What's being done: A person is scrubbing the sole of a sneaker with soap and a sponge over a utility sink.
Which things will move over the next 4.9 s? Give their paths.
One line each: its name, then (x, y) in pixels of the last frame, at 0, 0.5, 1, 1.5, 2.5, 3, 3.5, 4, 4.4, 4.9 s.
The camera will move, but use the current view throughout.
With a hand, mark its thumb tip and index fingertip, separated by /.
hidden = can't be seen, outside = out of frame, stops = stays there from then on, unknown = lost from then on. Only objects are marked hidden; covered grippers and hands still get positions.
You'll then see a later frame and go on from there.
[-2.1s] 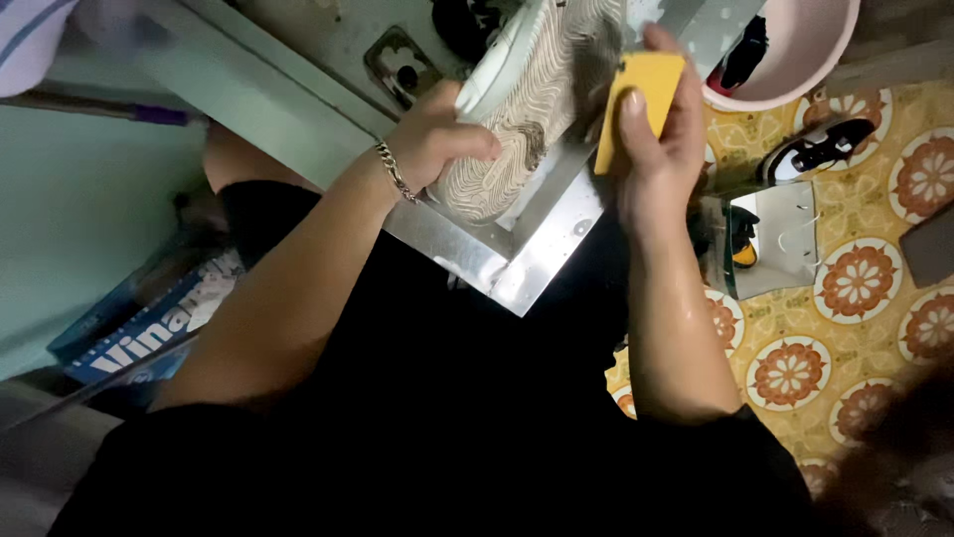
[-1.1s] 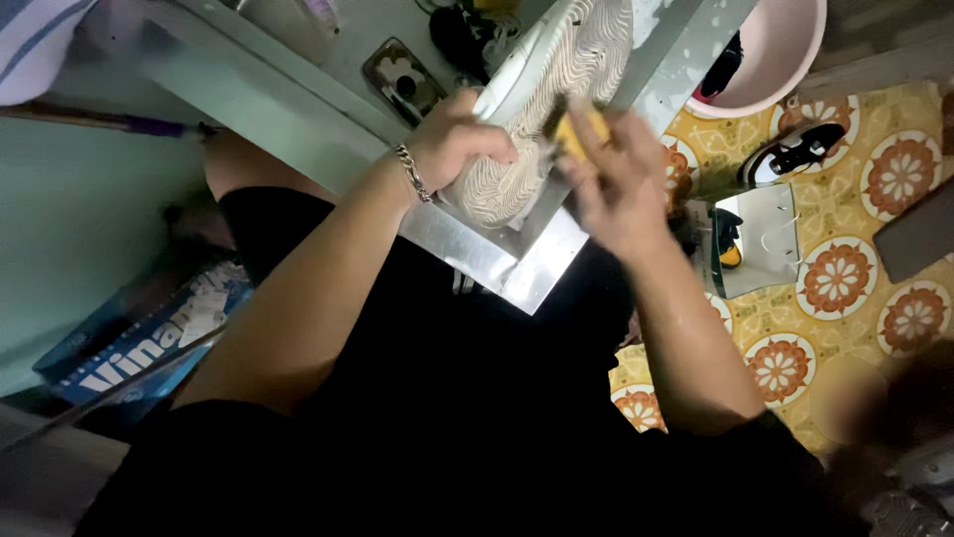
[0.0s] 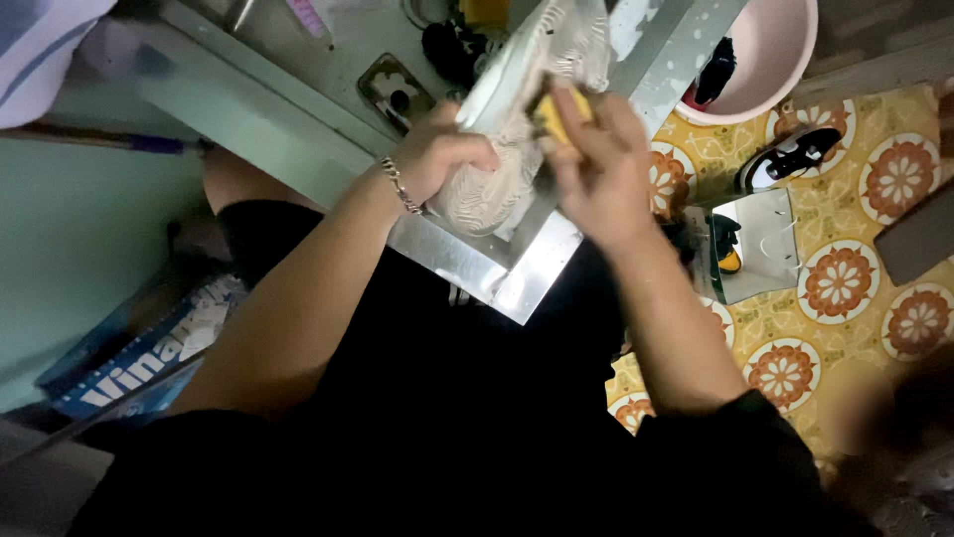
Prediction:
white sneaker with beige patterned sole: (525, 107) (527, 103) (487, 74) (292, 48) (448, 151) (449, 150) (434, 146) (418, 177) (412, 164) (421, 173)
yellow scrub brush: (560, 116) (531, 174) (626, 100) (473, 93) (544, 64) (490, 137) (434, 214) (479, 147) (432, 195) (467, 171)
left hand: (496, 164)/(522, 145) (502, 167)/(493, 150) (502, 122)/(495, 108) (304, 90)/(324, 77) (425, 201)/(402, 124) (483, 233)/(432, 178) (456, 240)/(397, 167) (444, 247)/(387, 182) (445, 242)/(383, 176) (446, 251)/(385, 182)
right hand: (549, 139)/(555, 90) (512, 203)/(505, 154) (614, 117)/(627, 66) (470, 119)/(478, 113) (544, 105)/(549, 0) (498, 114)/(500, 118) (427, 163)/(458, 184) (481, 103)/(505, 119) (429, 140)/(454, 167) (482, 125)/(496, 154)

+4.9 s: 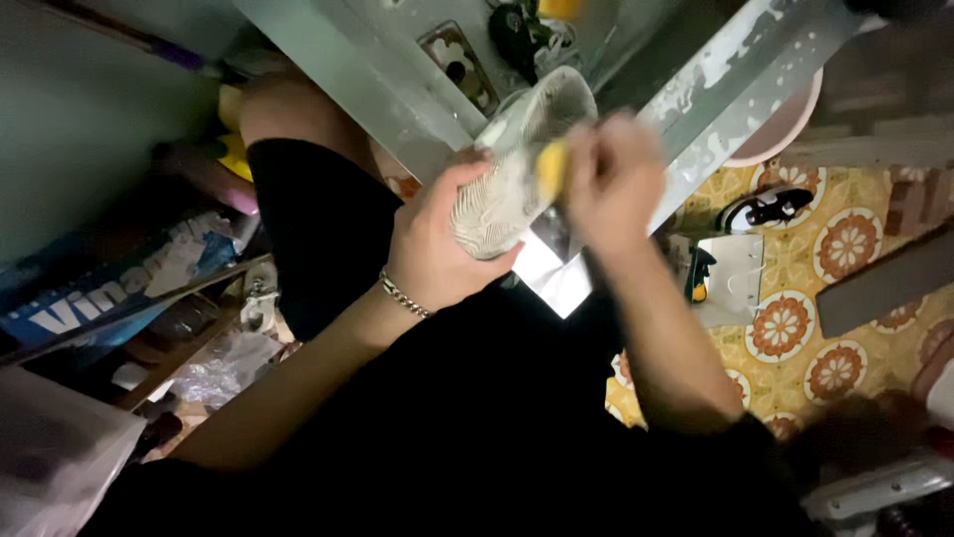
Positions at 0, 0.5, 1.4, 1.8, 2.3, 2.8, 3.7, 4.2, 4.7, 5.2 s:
yellow scrub brush: (552, 169) (564, 184) (564, 177) (532, 209) (550, 211) (510, 209) (477, 208) (470, 195) (505, 145) (521, 170)
left hand: (522, 242)/(487, 162) (506, 234)/(480, 154) (512, 231)/(485, 153) (509, 238)/(484, 154) (511, 236)/(486, 156) (510, 237)/(488, 152) (504, 229)/(459, 150) (496, 218)/(456, 145) (519, 238)/(445, 142) (515, 238)/(454, 146)
right hand: (582, 128)/(583, 158) (554, 200)/(575, 165) (532, 223)/(543, 187) (518, 224)/(533, 181) (537, 217)/(555, 181) (506, 231)/(510, 210) (470, 223)/(477, 177) (465, 212)/(463, 177) (506, 165)/(504, 157) (508, 191)/(523, 183)

